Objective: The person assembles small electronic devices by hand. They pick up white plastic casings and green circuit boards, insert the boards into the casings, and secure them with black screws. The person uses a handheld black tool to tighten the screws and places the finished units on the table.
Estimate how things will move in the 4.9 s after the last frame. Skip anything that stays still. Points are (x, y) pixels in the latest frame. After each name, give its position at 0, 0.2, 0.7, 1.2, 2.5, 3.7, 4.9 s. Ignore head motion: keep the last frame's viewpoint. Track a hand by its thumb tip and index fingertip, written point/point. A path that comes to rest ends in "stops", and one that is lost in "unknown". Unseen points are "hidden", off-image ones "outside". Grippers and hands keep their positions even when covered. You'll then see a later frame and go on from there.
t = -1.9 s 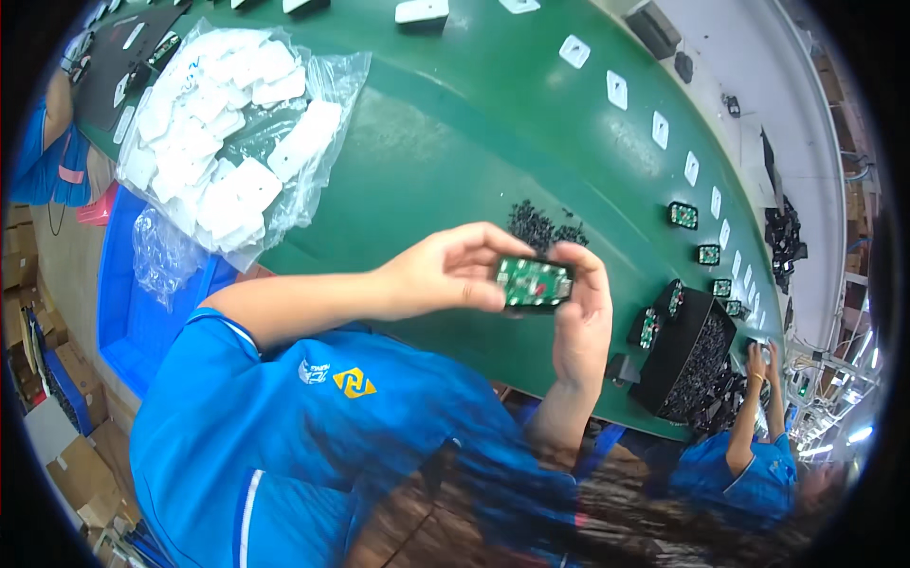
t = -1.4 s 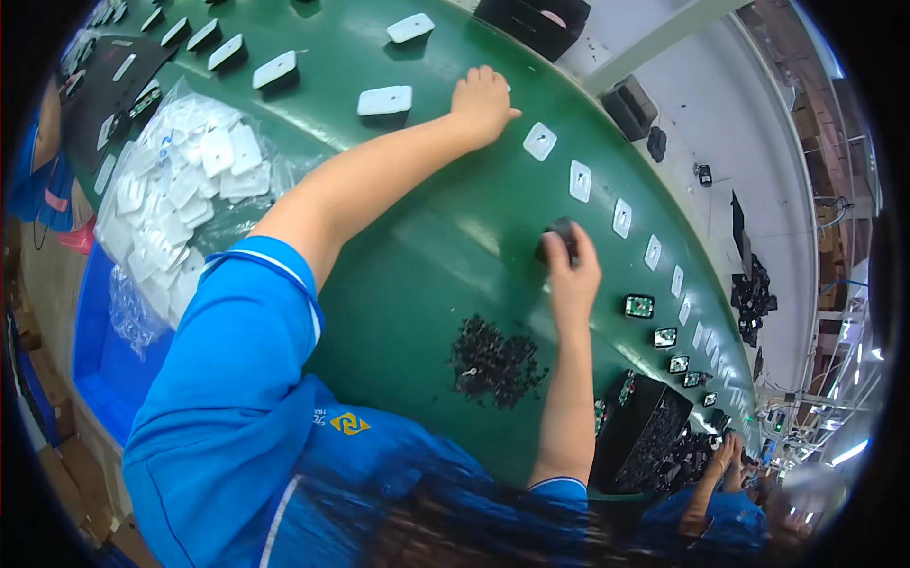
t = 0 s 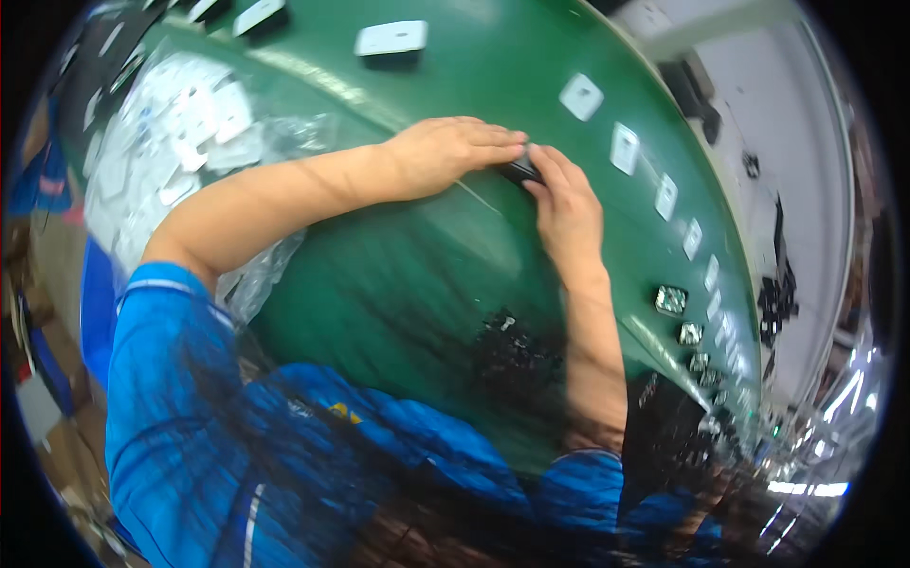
black casing with circuit board: (520, 168) (518, 154) (434, 63) (411, 20) (457, 92) stops
white plastic cover: hidden hidden (443, 46) (412, 4) (457, 73) stops
black casing with circuit board: hidden hidden hidden (509, 474) (587, 257) (563, 182) (486, 25)
white plastic cover: (580, 97) (580, 97) (580, 97) (580, 97) hidden hidden (499, 13)
left hand: (467, 162)/(517, 146) (484, 164)/(515, 132) (443, 40)/(441, 45) (424, 8)/(406, 12) (550, 94)/(544, 68) (510, 169)/(560, 171) (492, 7)/(474, 11)
right hand: (531, 185)/(534, 152) (522, 160)/(527, 133) (677, 422)/(697, 416) (499, 464)/(517, 468) (586, 261)/(603, 250) (569, 194)/(576, 171) (528, 490)/(523, 490)

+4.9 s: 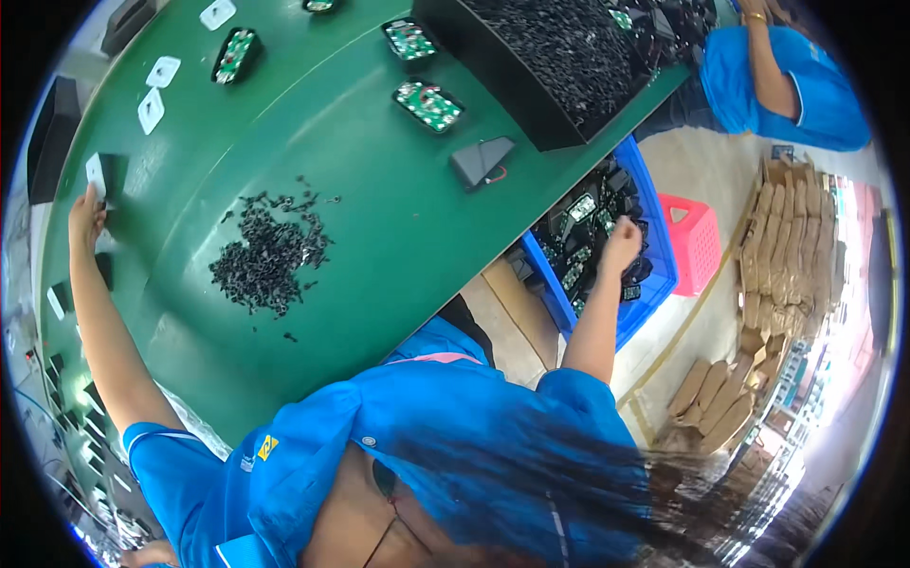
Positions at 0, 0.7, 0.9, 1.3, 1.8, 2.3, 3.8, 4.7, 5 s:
white plastic cover: (95, 175) (94, 197) stops
black casing with circuit board: hidden hidden (613, 226) (403, 229) (381, 232) (147, 168) (144, 202) (112, 245) (106, 255)
white plastic cover: (149, 109) (145, 115) (137, 121) (150, 130) (176, 191) (152, 178) hidden (92, 256) (88, 261)
left hand: (91, 183)/(96, 193) (157, 122)/(135, 122) (170, 109)/(138, 127) (152, 147)/(141, 131) (171, 211)/(169, 176) (180, 177)/(161, 144) (170, 201)/(164, 166) (123, 206)/(127, 203) (109, 222)/(119, 228)
right hand: (623, 217)/(623, 221) (568, 219)/(569, 214) (624, 219)/(615, 211) (390, 211)/(397, 197) (414, 239)/(378, 202) (210, 135)/(180, 114) (189, 155)/(168, 151) (123, 201)/(123, 182) (218, 78)/(182, 72)

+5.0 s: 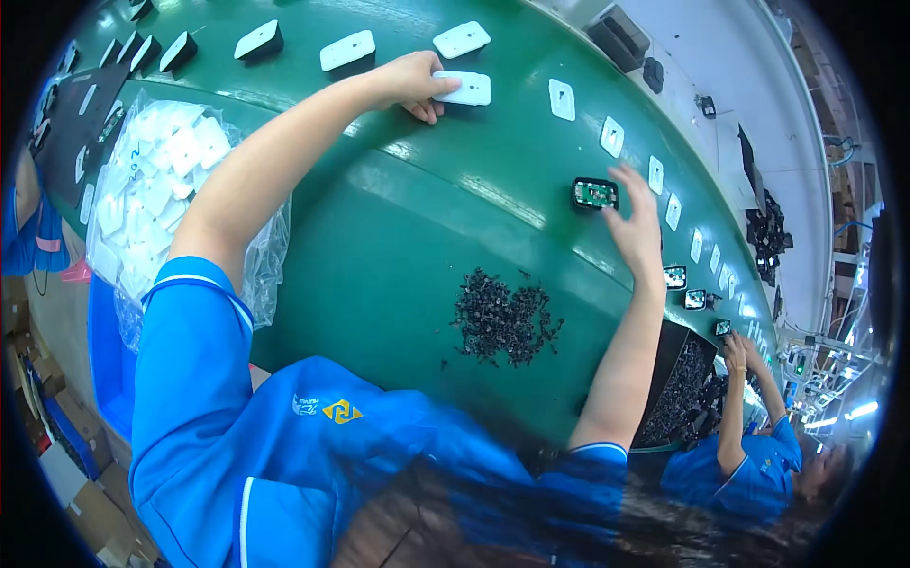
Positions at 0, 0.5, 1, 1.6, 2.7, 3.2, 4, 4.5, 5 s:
black casing with circuit board: (458, 108) (455, 99) (458, 86) stops
white plastic cover: (462, 88) (455, 81) (463, 68) stops
black casing with circuit board: (594, 193) (599, 182) (596, 188) (573, 154) (555, 144) (536, 119) (515, 107) stops
white plastic cover: (562, 99) (562, 99) (557, 117) (550, 143) hidden (541, 102) (516, 88) stops
black casing with circuit board: (674, 277) (674, 277) (674, 277) (674, 277) (674, 277) (627, 227) (624, 208) (631, 210) (637, 201)
white plastic cover: (611, 136) (611, 136) (611, 136) (611, 136) (611, 136) (611, 136) (602, 160) (596, 177) (588, 188)
left hand: (459, 81)/(441, 87) (444, 76)/(428, 51) (571, 110)/(548, 78) (536, 135)/(576, 122) (521, 139)/(556, 128) (539, 91)/(522, 95) (586, 129)/(579, 109) (573, 175)/(601, 161) (567, 190)/(596, 174)
right hand: (609, 206)/(614, 171) (601, 174)/(608, 174) (595, 194)/(612, 178) (577, 168)/(590, 145) (559, 151)/(569, 134) (615, 229)/(628, 203) (615, 209)/(629, 208) (613, 228)/(629, 208) (624, 211)/(651, 204)

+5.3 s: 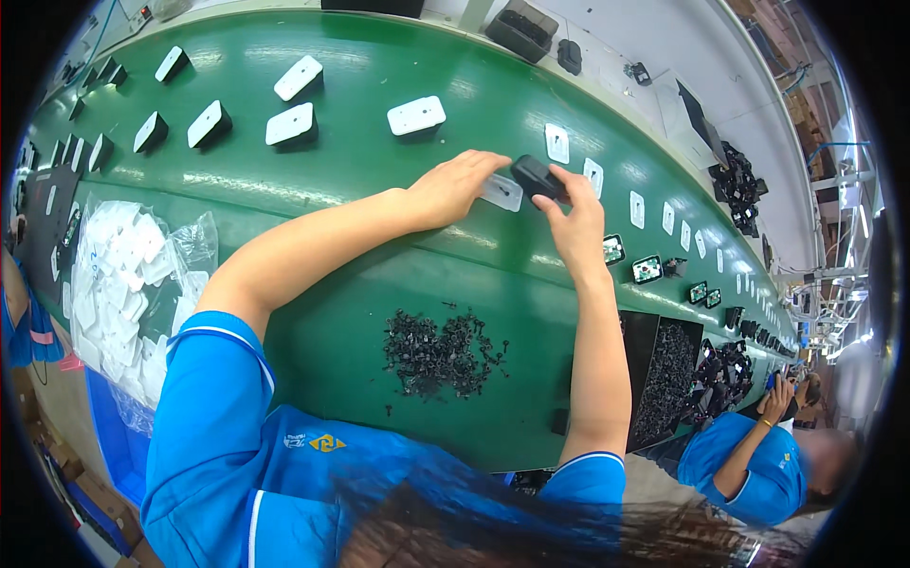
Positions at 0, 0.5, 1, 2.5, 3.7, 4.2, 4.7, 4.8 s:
black casing with circuit board: (539, 177) (500, 188) (500, 183) (365, 157) stops
white plastic cover: (500, 192) hidden hidden (356, 140) stops
black casing with circuit board: hidden hidden hidden (544, 462) (477, 475) (493, 463) (477, 430) (476, 429)
left hand: (477, 191)/(506, 163) (441, 192)/(489, 175) (469, 197)/(484, 168) (438, 198)/(457, 172) (490, 443)/(476, 446) (486, 465)/(508, 421) (472, 424)/(493, 395) (470, 421)/(492, 390)
right hand: (539, 200)/(553, 170) (508, 204)/(510, 171) (500, 190)/(499, 160) (542, 461)/(555, 462) (485, 492)/(503, 493) (499, 466)/(525, 473) (479, 430)/(497, 437) (479, 433)/(494, 437)

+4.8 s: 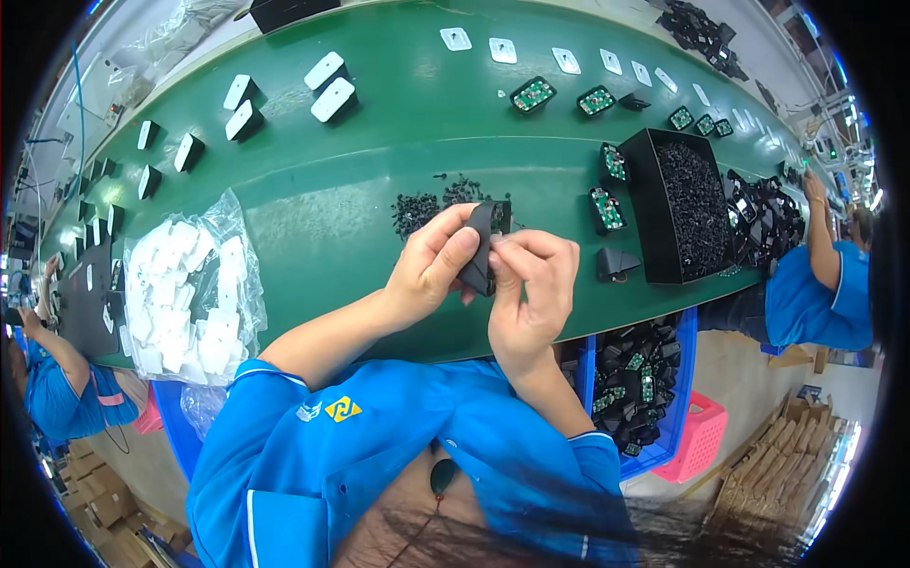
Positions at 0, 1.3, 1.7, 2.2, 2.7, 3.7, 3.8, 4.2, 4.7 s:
black casing with circuit board: (485, 247) (458, 246) (468, 167) (508, 26) (432, 23) (420, 38) (425, 33) (409, 40) (392, 29)
white plastic cover: (455, 38) (455, 38) (455, 38) (446, 40) (424, 44) (428, 44) (428, 44) (405, 27) (383, 19)
black casing with circuit board: (533, 95) (533, 95) (533, 95) (533, 95) (533, 95) (533, 95) (533, 95) (505, 104) (497, 94)
white plastic cover: (502, 50) (502, 50) (502, 50) (502, 50) (502, 50) (502, 50) (502, 50) (502, 50) (477, 54)
left hand: (471, 232)/(494, 216) (460, 242)/(491, 207) (456, 133)/(493, 172) (468, 52)/(428, 36) (401, 50)/(420, 21) (415, 63)/(422, 40) (424, 55)/(426, 38) (401, 29)/(397, 43) (488, 53)/(448, 38)
right hand: (489, 249)/(501, 242) (481, 259)/(491, 231) (504, 194)/(469, 130) (536, 23)/(524, 41) (457, 40)/(454, 22) (435, 46)/(430, 34) (435, 41)/(432, 31) (519, 119)/(491, 79) (496, 90)/(505, 83)

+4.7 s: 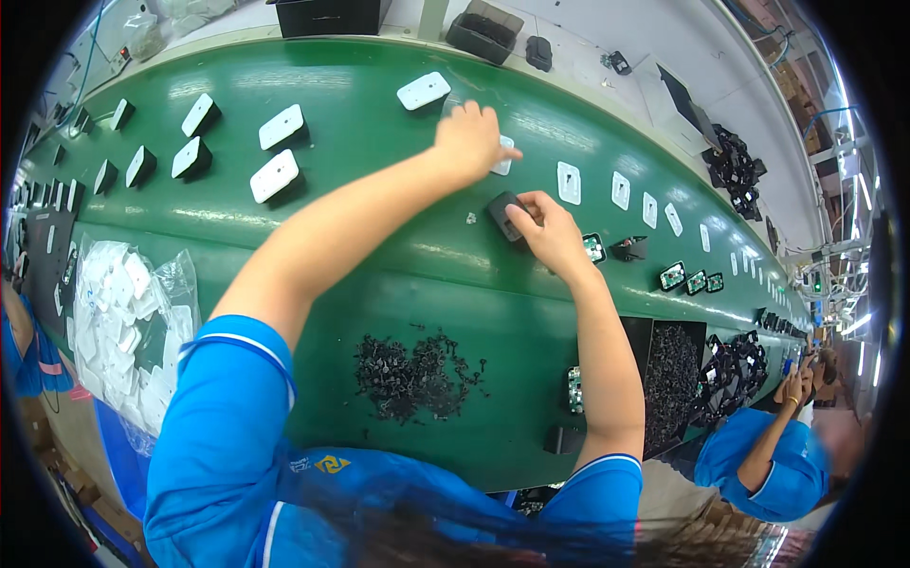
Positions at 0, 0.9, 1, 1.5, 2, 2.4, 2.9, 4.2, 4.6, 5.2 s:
black casing with circuit board: (509, 216) (492, 171) (491, 171) (486, 170) (460, 173) (436, 158) (411, 156) stops
white plastic cover: (503, 155) (478, 182) (478, 182) (470, 168) (462, 155) (432, 140) (407, 137) stops
black casing with circuit board: (591, 250) (591, 250) (591, 250) (591, 250) (591, 250) (563, 238) (552, 238) (534, 188) (532, 187) (534, 180)
white plastic cover: (569, 182) (569, 182) (569, 182) (569, 182) (569, 182) (569, 182) (566, 179) hidden hidden (533, 195)
left hand: (516, 157)/(479, 123) (456, 165)/(488, 149) (454, 164)/(486, 149) (442, 175)/(476, 152) (455, 145)/(442, 152) (428, 130)/(404, 119) (554, 187)/(539, 156) (499, 185)/(536, 171) (486, 175)/(536, 168) (479, 163)/(537, 158)
right hand: (510, 214)/(522, 203) (503, 184)/(500, 154) (502, 184)/(499, 155) (495, 179)/(488, 152) (553, 212)/(561, 177) (549, 249)/(565, 226) (548, 255)/(568, 232) (536, 202)/(544, 176) (536, 194)/(542, 172) (538, 183)/(546, 164)

